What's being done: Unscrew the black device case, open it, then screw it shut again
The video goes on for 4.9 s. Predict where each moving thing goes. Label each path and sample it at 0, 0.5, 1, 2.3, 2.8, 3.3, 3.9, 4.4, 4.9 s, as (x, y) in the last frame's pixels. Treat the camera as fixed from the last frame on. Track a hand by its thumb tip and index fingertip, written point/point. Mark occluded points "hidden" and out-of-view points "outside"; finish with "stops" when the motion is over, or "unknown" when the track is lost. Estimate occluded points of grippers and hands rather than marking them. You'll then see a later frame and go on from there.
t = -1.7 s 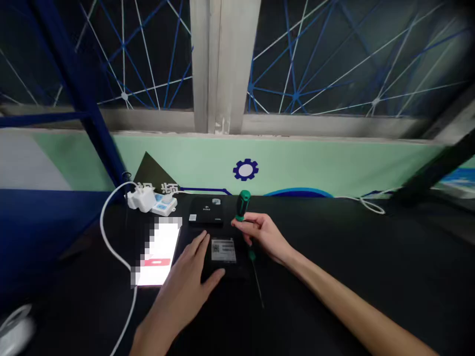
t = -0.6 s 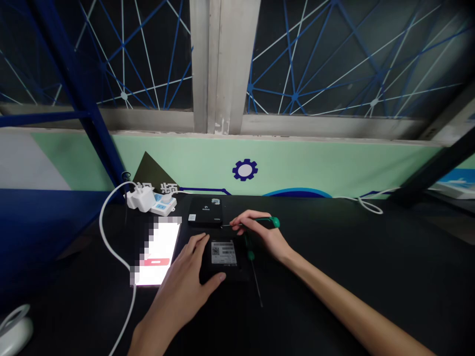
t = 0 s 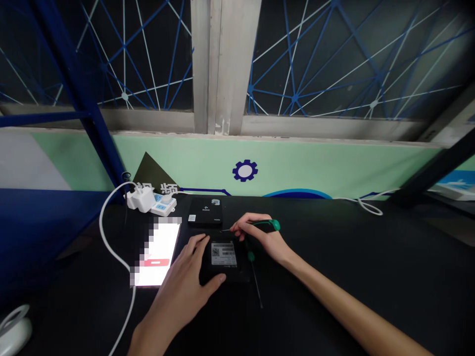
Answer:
green and black screwdriver: (258, 226) (259, 225) (258, 226) (264, 232) (265, 231) (267, 226) (257, 222) (246, 224) (246, 220)
black device case with barcode label: (225, 259) (225, 260) (225, 259) (225, 261) (224, 267) (225, 272) (224, 269) (224, 269) (224, 264)
left hand: (219, 269)/(213, 238) (219, 269)/(213, 238) (220, 269)/(213, 239) (215, 258)/(211, 241) (208, 251)/(206, 242) (207, 253)/(205, 244) (207, 252)/(200, 239) stops
right hand: (237, 222)/(235, 233) (240, 218)/(239, 230) (239, 219)/(238, 231) (245, 218)/(255, 245) (246, 216)/(258, 236) (246, 213)/(256, 233) (237, 222)/(248, 229) (234, 234)/(236, 233) (237, 227)/(236, 228)

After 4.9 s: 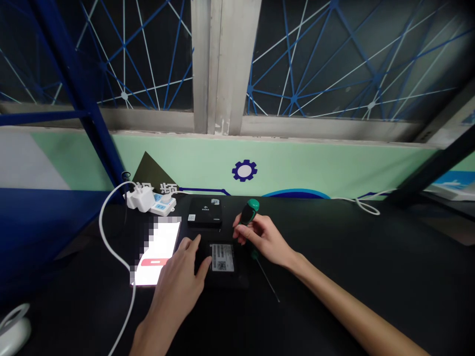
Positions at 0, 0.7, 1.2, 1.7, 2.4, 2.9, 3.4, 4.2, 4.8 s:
green and black screwdriver: (246, 220) (242, 216) (242, 216) (243, 214) (244, 216) (243, 214) stops
right hand: (236, 226)/(236, 227) (230, 234)/(237, 226) (231, 234)/(241, 230) (233, 228)/(240, 232) (231, 234)/(235, 229) (233, 229)/(240, 232) (233, 229)/(229, 234) (232, 232)/(240, 232) (234, 228)/(233, 235)

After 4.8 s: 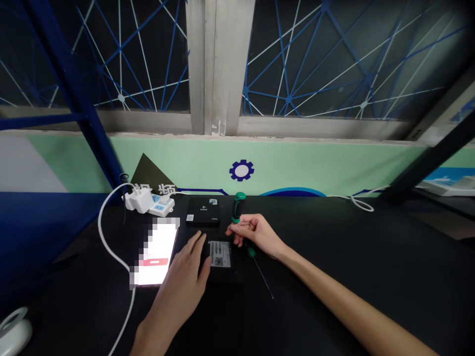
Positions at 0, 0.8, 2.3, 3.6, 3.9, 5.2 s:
right hand: (231, 227)/(231, 234) (231, 226)/(226, 229) (231, 226)/(229, 233) (230, 225)/(238, 226) (230, 224)/(237, 227) (231, 223)/(228, 229)

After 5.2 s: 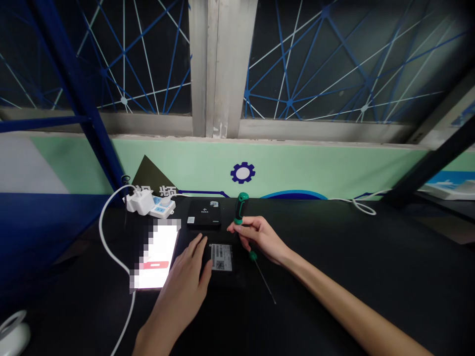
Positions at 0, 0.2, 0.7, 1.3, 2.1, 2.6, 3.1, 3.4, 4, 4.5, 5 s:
green and black screwdriver: (240, 214) (240, 215) (236, 214) (236, 216) (238, 216) (253, 210) (251, 229) (252, 228) (256, 227) (262, 233) (267, 232)
right hand: (233, 226)/(229, 232) (234, 226)/(230, 226) (231, 229)/(237, 230) (232, 231)/(231, 232) (232, 230)/(235, 230) (242, 217)/(240, 215) (235, 224)/(228, 234) (235, 226)/(230, 234) (238, 221)/(237, 233) (245, 223)/(251, 247) (248, 221)/(256, 246)

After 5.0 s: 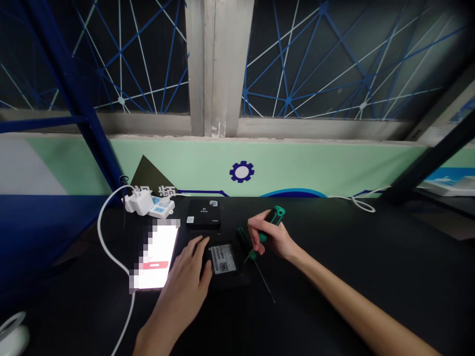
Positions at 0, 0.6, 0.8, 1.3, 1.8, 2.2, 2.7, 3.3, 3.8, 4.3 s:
green and black screwdriver: (266, 230) (265, 231) (267, 230) (269, 227) (265, 225) (247, 225) (248, 223) (241, 222) stops
left hand: (207, 260)/(210, 239) (206, 255)/(206, 248) (202, 254)/(202, 249) (202, 256)/(201, 251) (204, 260)/(202, 244) (206, 259)/(203, 240) stops
right hand: (247, 221)/(255, 245) (246, 222)/(254, 247) (248, 220)/(255, 246) (248, 218)/(254, 243) (244, 217)/(248, 232) (230, 241)/(239, 234) (234, 245)/(239, 231) (249, 234)/(238, 232) (247, 241)/(240, 235) (233, 249)/(239, 244)

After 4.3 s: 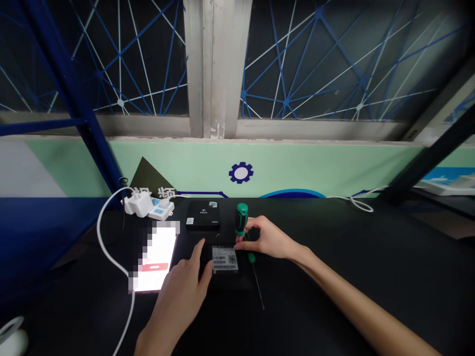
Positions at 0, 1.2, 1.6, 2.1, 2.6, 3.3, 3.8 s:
right hand: (233, 250)/(239, 245) (235, 250)/(235, 248) (233, 251)/(240, 249) (238, 253)/(243, 245) (236, 251)/(242, 246) (237, 242)/(239, 247) (237, 240)/(234, 245)

